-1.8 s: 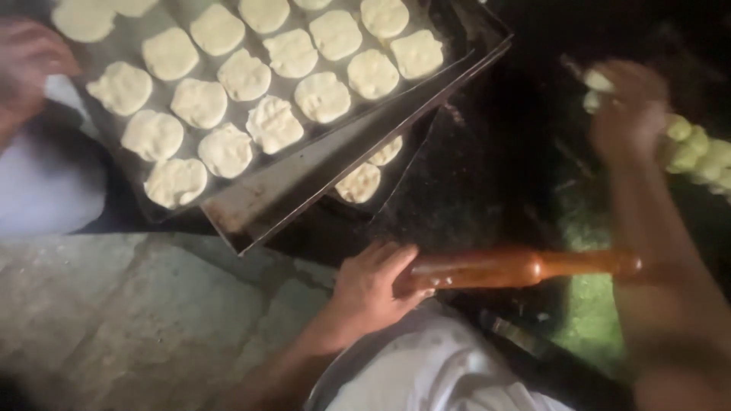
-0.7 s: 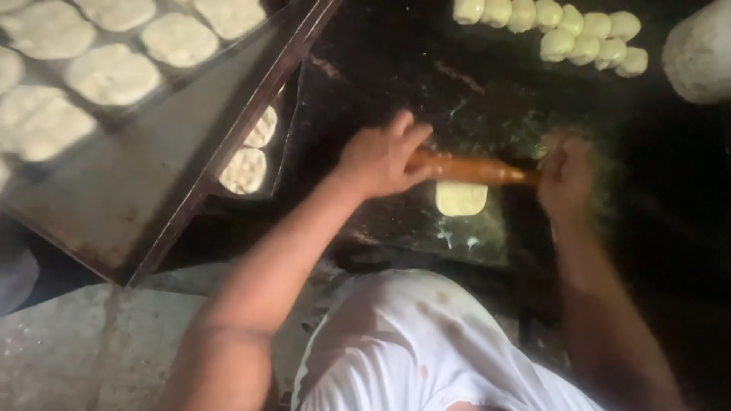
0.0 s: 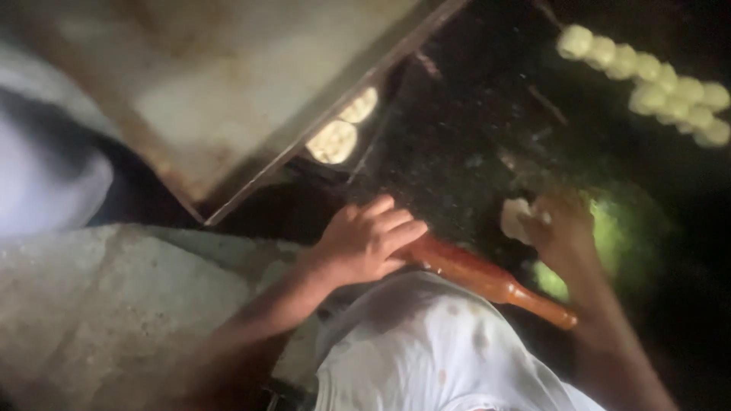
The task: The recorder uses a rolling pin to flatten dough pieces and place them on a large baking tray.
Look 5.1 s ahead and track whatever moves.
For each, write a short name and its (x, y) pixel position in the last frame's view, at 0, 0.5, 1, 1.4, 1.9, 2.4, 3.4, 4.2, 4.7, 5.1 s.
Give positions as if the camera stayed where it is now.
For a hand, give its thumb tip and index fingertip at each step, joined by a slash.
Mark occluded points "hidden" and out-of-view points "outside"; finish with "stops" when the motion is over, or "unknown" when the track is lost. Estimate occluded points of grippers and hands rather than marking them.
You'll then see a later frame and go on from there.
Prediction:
wooden rolling pin: (451, 264) (360, 277) (306, 285) (327, 275) (360, 266) (437, 210) (531, 213) (395, 280) (340, 296) (334, 272)
pale dough piece: (520, 219) (316, 152) (176, 177) (210, 195) stops
pale dough piece: (574, 42) (574, 42) (574, 42) (574, 42) (574, 42) (624, 169) (537, 248) (494, 205) (251, 142) (253, 155)
left hand: (407, 261)/(424, 226) (313, 282)/(284, 247) (274, 312)/(246, 272) (285, 304)/(265, 256) (329, 287)/(309, 249) (404, 246)/(380, 206) (517, 211)/(524, 166) (347, 283)/(338, 249) (309, 317)/(283, 274) (300, 301)/(275, 260)
right hand: (524, 217)/(538, 205) (351, 140)/(342, 119) (211, 162)/(193, 148) (207, 202)/(182, 174) (451, 62)/(453, 54) (618, 168)/(631, 139) (644, 235)/(639, 229) (515, 198)/(518, 184) (277, 160)/(255, 160) (249, 185)/(237, 152)

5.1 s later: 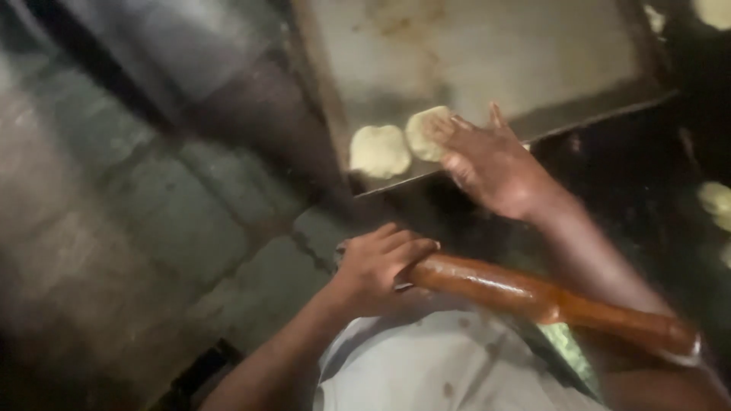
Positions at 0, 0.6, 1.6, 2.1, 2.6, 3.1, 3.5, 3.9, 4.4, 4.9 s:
wooden rolling pin: (491, 287) (532, 301) (592, 348) (577, 347) (552, 328) (482, 301) (487, 306) (523, 319) (562, 309) (642, 321)
pale dough piece: (706, 223) (717, 223) (618, 356) (618, 356) (589, 327) (480, 115) (479, 130) stops
pale dough piece: (709, 245) (709, 245) (709, 245) (709, 245) (709, 245) (709, 245) (709, 245) (709, 245) outside (628, 366)
left hand: (430, 292)/(433, 245) (479, 300)/(497, 258) (577, 337)/(609, 310) (545, 329)/(576, 316) (490, 313)/(518, 279) (424, 307)/(431, 263) (430, 308)/(436, 263) (474, 321)/(488, 277) (516, 315)/(523, 271) (580, 320)/(603, 284)
right hand: (447, 170)/(436, 133) (711, 240)/(728, 230) (644, 406)/(645, 401) (618, 372)/(619, 361) (595, 323)/(603, 317) (501, 140)/(490, 133) (484, 159)/(488, 143) (648, 238)/(659, 226) outside (559, 373)/(599, 351)

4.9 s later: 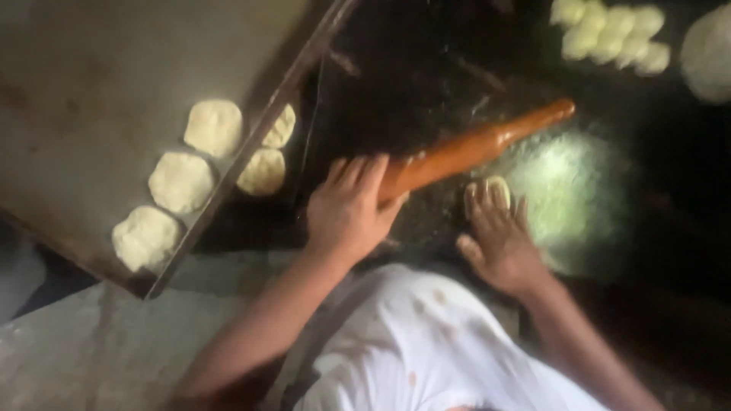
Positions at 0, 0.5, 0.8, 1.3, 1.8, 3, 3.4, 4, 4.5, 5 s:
wooden rolling pin: (440, 161) (473, 174) (459, 216) (368, 259) (278, 285) (366, 211) (442, 161) (462, 173) (432, 244) (312, 263)
pale dough piece: (491, 194) (489, 198) (489, 198) (458, 210) (175, 94) (244, 78) stops
pale dough piece: (579, 43) (579, 43) (579, 43) (579, 43) hidden (584, 50) (489, 196) (478, 203) (476, 200) (316, 67)
left hand: (399, 204)/(380, 164) (461, 191)/(453, 144) (425, 223)/(439, 191) (325, 282)/(313, 241) (255, 316)/(220, 285) (333, 247)/(305, 207) (399, 198)/(379, 157) (441, 184)/(431, 149) (394, 241)/(404, 221) (280, 293)/(249, 255)
right hand: (465, 239)/(482, 193) (575, 175)/(569, 175) (531, 209)/(522, 202) (478, 192)/(478, 178) (219, 85)/(199, 61) (580, 65)/(598, 39) (459, 235)/(482, 185) (554, 170)/(550, 168) (484, 199)/(488, 181) (339, 66)/(333, 61)

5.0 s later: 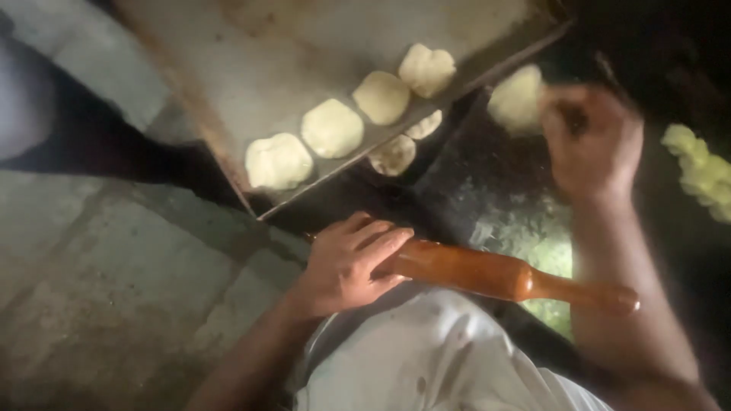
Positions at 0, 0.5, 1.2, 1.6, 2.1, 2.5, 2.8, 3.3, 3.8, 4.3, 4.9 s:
wooden rolling pin: (459, 268) (445, 261) (516, 232) (573, 221) (578, 243) (551, 271) (511, 284) (428, 256) (428, 251) (471, 256) (508, 220)
pale dough piece: (517, 99) (498, 43) stops
pale dough piece: (680, 139) (680, 139) (629, 246) (575, 260) (575, 271) (575, 271) (559, 259) (556, 0) (524, 22) (550, 17) (550, 17)
left hand: (401, 276)/(408, 231) (399, 275)/(397, 233) (474, 252)/(471, 207) (522, 237)/(533, 197) (576, 242)/(583, 206) (515, 261)/(548, 244) (459, 285)/(482, 245) (382, 273)/(376, 228) (381, 274)/(377, 227) (432, 276)/(421, 231) (467, 247)/(453, 199)
right hand: (547, 112)/(544, 104) (580, 136)/(566, 124) (635, 255)/(658, 230) (542, 293)/(574, 262) (659, 296)/(653, 295) (595, 281)/(604, 262) (572, 267)/(578, 258) (585, 35)/(574, 31) (553, 47)/(546, 42) (706, 169)/(710, 159) (588, 231)/(596, 210)

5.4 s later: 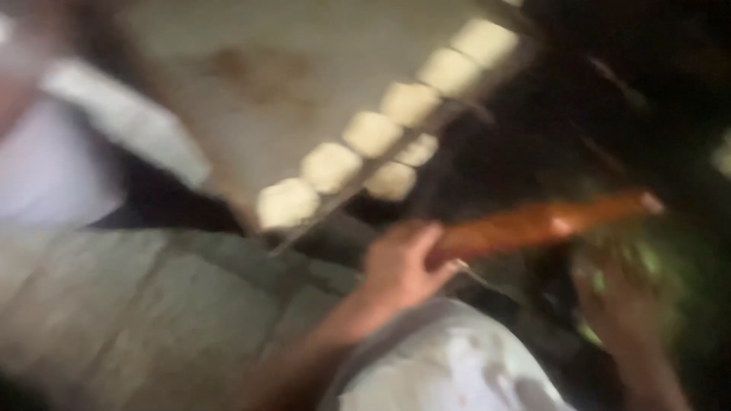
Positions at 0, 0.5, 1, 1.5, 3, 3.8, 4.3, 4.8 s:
wooden rolling pin: (500, 233) (566, 278) (546, 275) (505, 300) (367, 277) (475, 241) (488, 252) (525, 251)
pale dough piece: (688, 161) (688, 161) (688, 161) (593, 268) (226, 167) stops
pale dough piece: (712, 197) (712, 197) (712, 197) hidden hidden hidden hidden (552, 298)
left hand: (461, 263)/(441, 225) (530, 282)/(542, 245) (525, 281)/(547, 247) (448, 303)/(467, 266) (337, 310)/(314, 275) (442, 272)/(425, 232) (450, 280)/(428, 252) (488, 271)/(491, 232)
right hand: (572, 273)/(586, 243) (651, 334)/(636, 329) (638, 310)/(633, 306) (604, 278)/(613, 271) (419, 160)/(416, 153) (596, 200)/(609, 175) (549, 282)/(553, 266) (529, 336)/(547, 301)

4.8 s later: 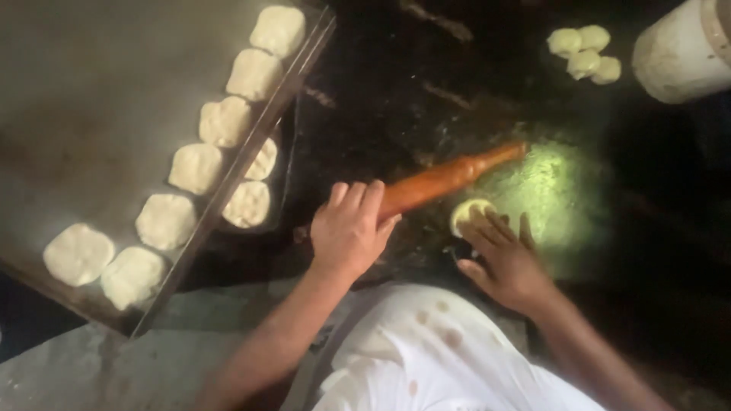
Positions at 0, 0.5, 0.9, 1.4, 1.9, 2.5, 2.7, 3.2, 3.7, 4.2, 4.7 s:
wooden rolling pin: (420, 188) (456, 202) (442, 246) (305, 305) (250, 342) (252, 320) (281, 313) (349, 266) (409, 213) (463, 207) (435, 257)
pale dough piece: (471, 217) (481, 216) (483, 205) (280, 225) (105, 215) (134, 219) stops
pale dough piece: (564, 42) (564, 42) (564, 42) hidden hidden hidden hidden (591, 26) (484, 212) (475, 237) (471, 221)
left hand: (398, 222)/(382, 186) (443, 217)/(431, 172) (410, 255)/(420, 224) (282, 327)/(242, 299) (246, 380)/(204, 353) (252, 363)/(206, 333) (275, 349)/(232, 325) (330, 303)/(293, 271) (388, 250)/(357, 219) (450, 223)/(442, 182) (395, 270)/(410, 235)
right hand: (471, 259)/(473, 220) (554, 188)/(550, 189) (493, 202)/(494, 186) (296, 192)/(293, 186) (122, 221)/(105, 199) (158, 241)/(160, 222) (287, 154)/(279, 154) (617, 44)/(605, 24) (475, 254)/(471, 213) (560, 195)/(553, 196) (485, 214)/(482, 189)

